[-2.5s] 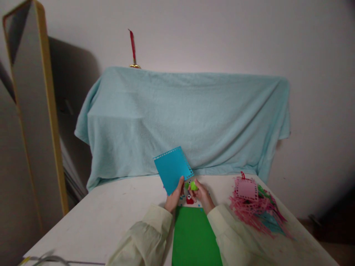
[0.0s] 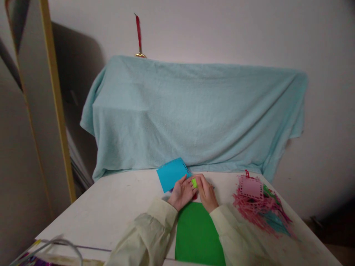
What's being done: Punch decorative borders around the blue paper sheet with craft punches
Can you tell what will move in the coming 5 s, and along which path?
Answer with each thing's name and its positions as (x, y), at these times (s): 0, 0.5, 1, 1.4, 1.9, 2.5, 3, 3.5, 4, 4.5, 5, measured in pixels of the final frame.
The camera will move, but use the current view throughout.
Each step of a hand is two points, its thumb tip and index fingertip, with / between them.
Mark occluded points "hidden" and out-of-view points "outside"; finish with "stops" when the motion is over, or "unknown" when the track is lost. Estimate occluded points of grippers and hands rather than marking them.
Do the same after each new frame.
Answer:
blue paper sheet: (172, 174) (171, 182) stops
lime green craft punch: (194, 183) (184, 190) (190, 179) (185, 188) (183, 189) (196, 175) (215, 170) (228, 171) (229, 171) (221, 170) (207, 175)
left hand: (188, 175)/(197, 176) (188, 178)/(197, 175) (185, 176)/(193, 173) (186, 177)/(196, 173) (186, 177)/(194, 172) (182, 174)/(192, 170) (178, 170)/(191, 166) (201, 165)/(204, 156) (199, 190)/(201, 179) (209, 180)/(209, 171) (208, 183)/(205, 173)
right hand: (198, 180)/(193, 180) (186, 187)/(182, 187) (193, 181)/(192, 175) (185, 189)/(183, 185) (187, 188)/(185, 184) (201, 172)/(198, 173) (217, 170)/(216, 169) (231, 172)/(231, 172) (233, 171)/(231, 174) (225, 169)/(223, 169) (211, 174)/(209, 172)

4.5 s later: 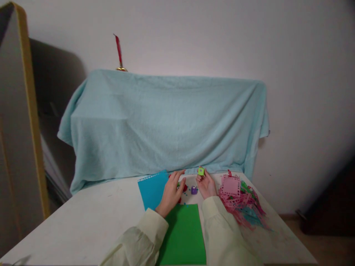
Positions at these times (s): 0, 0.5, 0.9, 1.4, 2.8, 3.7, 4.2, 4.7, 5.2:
lime green craft punch: (201, 171) (186, 177) (184, 179) (184, 179) (183, 180) (182, 180) (181, 178) (181, 177) (181, 180)
left hand: (186, 181)/(187, 173) (187, 185)/(185, 175) (186, 185)/(183, 173) (185, 185)/(184, 176) (182, 183)/(183, 174) (183, 184)/(183, 176) (182, 183)/(182, 175) (182, 182)/(183, 178) (181, 182)/(182, 182)
right hand: (205, 170)/(203, 171) (191, 176)/(189, 174) (187, 178)/(187, 175) (187, 177)/(186, 177) (185, 178)/(183, 178) stops

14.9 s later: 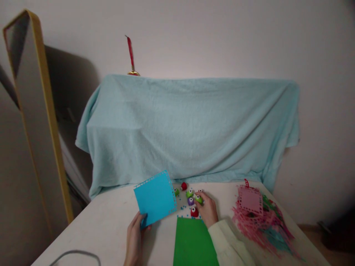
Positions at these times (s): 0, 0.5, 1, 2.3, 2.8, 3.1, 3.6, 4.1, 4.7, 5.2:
blue paper sheet: (156, 199) (152, 195) (151, 195) (158, 196) (158, 196) (158, 196) (161, 188) (168, 194) stops
purple craft punch: (191, 201) (191, 201) (191, 201) (191, 202) (191, 202) (191, 202) (197, 190) (201, 191) (196, 191) (194, 192)
left hand: (147, 213)/(148, 209) (146, 214)/(146, 216) (146, 213)/(146, 217) (149, 213)/(149, 215) (149, 213)/(150, 213) (150, 214)/(150, 213) (156, 208)/(158, 208) (175, 214)/(172, 214) (176, 215)/(172, 221) (176, 215)/(173, 224)
right hand: (198, 201)/(195, 194) (197, 202)/(193, 196) (196, 200)/(192, 195) (194, 206)/(189, 199) (195, 207)/(188, 198) (194, 206)/(188, 198) (197, 194)/(198, 188) (198, 194)/(199, 187) (199, 194)/(198, 186) (196, 195)/(195, 190)

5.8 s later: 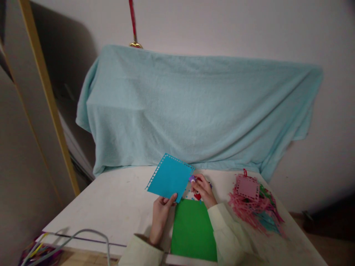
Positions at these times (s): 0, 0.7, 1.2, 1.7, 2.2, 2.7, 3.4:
blue paper sheet: (170, 177) (176, 182) (180, 185) stops
purple craft punch: (192, 179) (192, 182) (193, 184) (195, 184) (191, 187) stops
right hand: (193, 183)/(194, 178) (190, 186)/(192, 184) (190, 187)/(190, 182) (192, 185)/(191, 180) (187, 191)/(190, 187) stops

